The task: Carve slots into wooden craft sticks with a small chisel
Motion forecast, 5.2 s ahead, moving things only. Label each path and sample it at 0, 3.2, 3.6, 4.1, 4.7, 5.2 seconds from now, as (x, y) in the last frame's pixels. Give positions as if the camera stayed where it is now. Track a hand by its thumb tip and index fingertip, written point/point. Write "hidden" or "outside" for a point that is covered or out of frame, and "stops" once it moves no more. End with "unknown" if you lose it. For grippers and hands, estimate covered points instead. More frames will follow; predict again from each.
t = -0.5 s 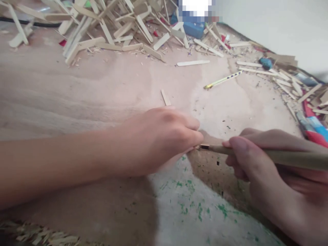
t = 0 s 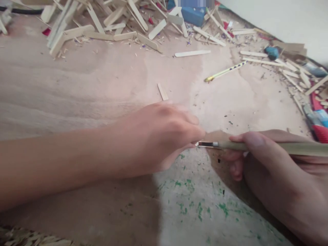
small chisel with olive handle: (266, 148) (261, 138) (281, 135) (286, 141) (283, 144) (282, 146)
left hand: (185, 138)/(183, 151) (194, 150)/(153, 162) (182, 153)/(162, 163) (199, 149)/(177, 165) (194, 149)/(177, 162) (192, 149)/(177, 162)
right hand: (240, 131)/(234, 156) (243, 124)/(237, 140) (251, 123)/(231, 138) (289, 112)/(233, 150) (294, 117)/(229, 152) (293, 118)/(233, 155)

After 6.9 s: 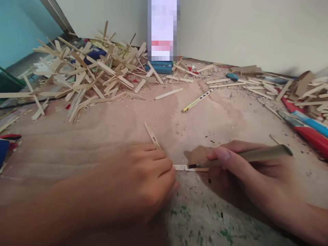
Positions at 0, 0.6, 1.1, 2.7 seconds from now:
small chisel with olive handle: (242, 158) (231, 156) (231, 152) hidden
left hand: (176, 176)/(166, 188) (172, 174)/(160, 190) (172, 173)/(162, 187) (189, 187)/(179, 161)
right hand: (210, 147)/(213, 173) (202, 151)/(207, 168) (208, 147)/(205, 163) unknown

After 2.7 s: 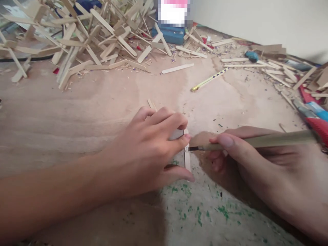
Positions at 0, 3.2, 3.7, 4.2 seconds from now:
small chisel with olive handle: hidden hidden (197, 149) (215, 142)
left hand: (194, 168)/(184, 143) (181, 148)/(174, 160) (180, 150)/(176, 160) (177, 150)/(174, 160)

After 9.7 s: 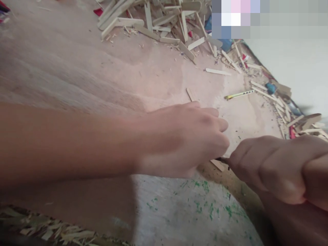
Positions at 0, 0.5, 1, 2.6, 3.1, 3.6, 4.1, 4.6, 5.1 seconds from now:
small chisel with olive handle: hidden hidden (225, 162) (259, 145) (277, 158) (303, 176) outside outside (289, 186)
wooden craft stick: (215, 163) (215, 162) (214, 161) (200, 158) (205, 158) (212, 159) (219, 159) (216, 158) (212, 155)
left hand: (191, 152)/(192, 160) (193, 152)/(191, 158) (195, 149)/(193, 157) (192, 148)/(191, 151) unknown

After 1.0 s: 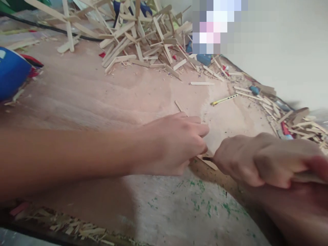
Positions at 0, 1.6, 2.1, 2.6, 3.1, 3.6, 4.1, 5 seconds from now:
small chisel with olive handle: (210, 159) (240, 142) (253, 151) (272, 164) (318, 161) (304, 157) (241, 168) (244, 157)
wooden craft stick: (204, 160) (195, 159) (199, 159) (204, 159) (209, 158) (207, 157) (202, 155) (207, 154)
right hand: (292, 151)/(279, 181) (243, 125)/(214, 119) unknown

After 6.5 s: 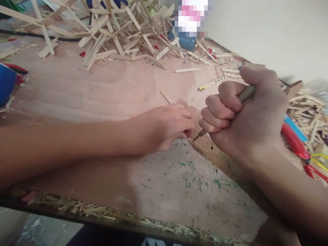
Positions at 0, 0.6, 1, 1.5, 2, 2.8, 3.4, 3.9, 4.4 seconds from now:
small chisel with olive handle: (240, 98) (248, 105) (241, 111) (248, 109) (266, 107) (267, 109) (260, 110) (273, 115) (205, 135)
right hand: (235, 72)/(247, 111) (248, 68)/(254, 118) (225, 84)/(253, 123) unknown

